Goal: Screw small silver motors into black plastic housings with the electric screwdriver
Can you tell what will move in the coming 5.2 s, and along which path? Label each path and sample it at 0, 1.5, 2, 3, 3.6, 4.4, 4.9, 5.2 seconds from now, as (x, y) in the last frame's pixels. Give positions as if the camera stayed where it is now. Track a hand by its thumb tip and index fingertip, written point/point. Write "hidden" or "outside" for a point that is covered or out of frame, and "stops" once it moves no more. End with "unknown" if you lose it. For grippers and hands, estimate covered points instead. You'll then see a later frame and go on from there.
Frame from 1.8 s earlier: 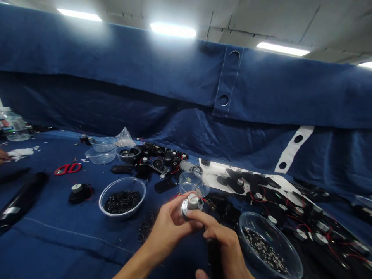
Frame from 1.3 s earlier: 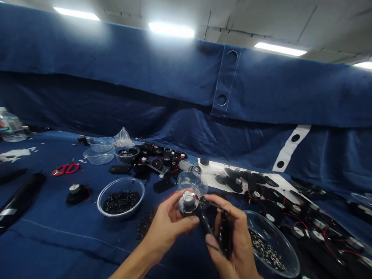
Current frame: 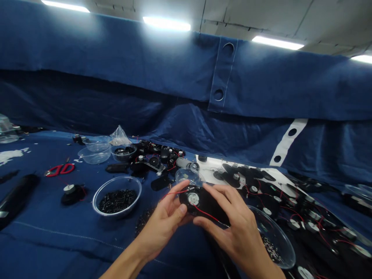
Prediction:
small silver motor with red wires: (193, 199) (193, 200) (193, 200) (195, 203) (195, 201) (198, 205) stops
black oval plastic housing: (208, 206) (209, 208) (209, 209) (211, 211) (210, 210) (212, 213) stops
left hand: (188, 203)/(188, 181) (188, 205)/(188, 183) (187, 204)/(187, 184) (190, 207)/(190, 184) (189, 205)/(190, 184) (190, 208)/(192, 186) (190, 211)/(192, 188) (191, 210)/(192, 189)
right hand: (198, 217)/(204, 185) (197, 218)/(205, 187) (196, 217)/(205, 188) (197, 221)/(202, 188) (198, 221)/(202, 189) (198, 224)/(203, 193) (200, 229)/(206, 194) (200, 227)/(206, 191)

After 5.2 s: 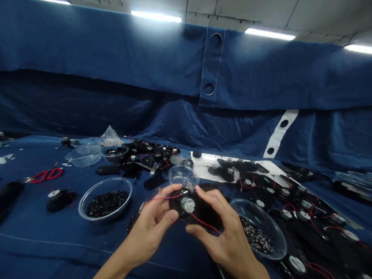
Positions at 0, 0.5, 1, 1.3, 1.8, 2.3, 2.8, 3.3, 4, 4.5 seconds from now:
small silver motor with red wires: (188, 205) (190, 214) (186, 204) (186, 204) (186, 206) (186, 208) (187, 210) (189, 209) (186, 205) (186, 205)
black oval plastic housing: (202, 212) (203, 225) (192, 223) (190, 223) (190, 226) (191, 227) (194, 228) (195, 227) (191, 231) (189, 231)
left hand: (179, 210)/(181, 187) (180, 211)/(185, 189) (175, 198)/(184, 195) (173, 196)/(183, 195) (173, 198)/(182, 196) (175, 201)/(185, 197) (174, 201)/(181, 190) (177, 203)/(185, 193) (192, 224)/(190, 195) (190, 223)/(190, 195)
right hand: (189, 227)/(195, 189) (200, 220)/(192, 196) (193, 218)/(191, 192) (192, 219)/(191, 191) (191, 217)/(191, 193) (191, 216)/(191, 195) (194, 211)/(192, 194) (192, 212)/(193, 193) (189, 215)/(193, 188) (188, 215)/(190, 189)

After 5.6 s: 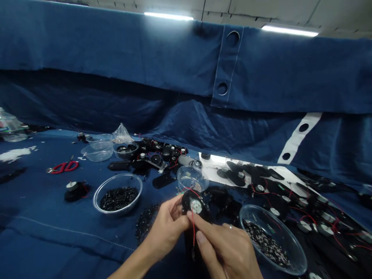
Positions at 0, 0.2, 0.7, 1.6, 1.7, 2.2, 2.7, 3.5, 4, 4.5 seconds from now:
small silver motor with red wires: (196, 206) (193, 204) (191, 205) (191, 210) (191, 212) (197, 209) (194, 208) (202, 200) stops
black oval plastic housing: (194, 229) (196, 228) (196, 227) (197, 225) (197, 225) (203, 227) (199, 226) (209, 224) (212, 226) (213, 227)
left hand: (200, 218)/(201, 200) (196, 215)/(198, 196) (197, 219)/(194, 191) (193, 215)/(194, 194) (193, 216)/(193, 193) (187, 214)/(199, 199) (184, 211)/(197, 198) (194, 218)/(203, 216) (192, 213)/(195, 217) (192, 219)/(191, 222)
right hand: (203, 236)/(191, 216) (208, 222)/(210, 204) (200, 216)/(198, 193) (203, 218)/(199, 193) (204, 218)/(198, 193) (207, 214)/(201, 194) (204, 217)/(199, 191) (207, 206)/(201, 193) (205, 206)/(198, 201) (205, 207)/(196, 202)

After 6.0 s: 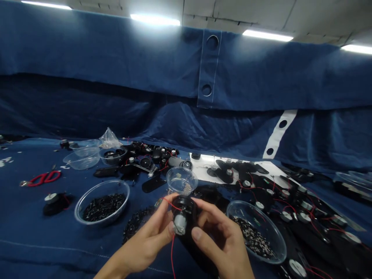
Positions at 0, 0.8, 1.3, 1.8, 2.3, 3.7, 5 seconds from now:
small silver motor with red wires: (180, 223) (184, 205) (187, 209) (193, 203) (189, 202) (164, 236) (188, 278)
black oval plastic housing: (191, 231) (194, 220) (196, 220) (197, 218) (193, 218) (170, 260) outside
left hand: (174, 224)/(179, 194) (179, 212)/(178, 193) (178, 211)/(180, 194) (182, 215)/(183, 192) (177, 213)/(179, 191) (149, 245)/(159, 233) outside/(163, 258)
right hand: (194, 226)/(192, 201) (182, 231)/(189, 193) (184, 226)/(190, 195) (190, 219)/(190, 198) unknown

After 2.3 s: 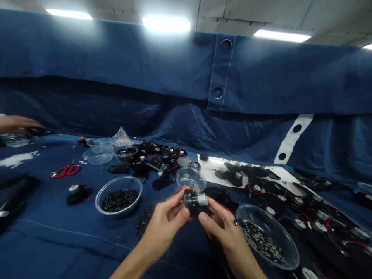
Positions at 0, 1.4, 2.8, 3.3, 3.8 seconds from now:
small silver motor with red wires: (201, 200) (179, 229) (200, 270) (188, 264) (161, 246)
black oval plastic housing: (205, 215) (185, 251) outside outside outside
black electric screwdriver: hidden (221, 253) (221, 253) (221, 253) (232, 274)
left hand: (190, 210)/(191, 189) (165, 236)/(174, 226) (171, 273)/(177, 250) unknown

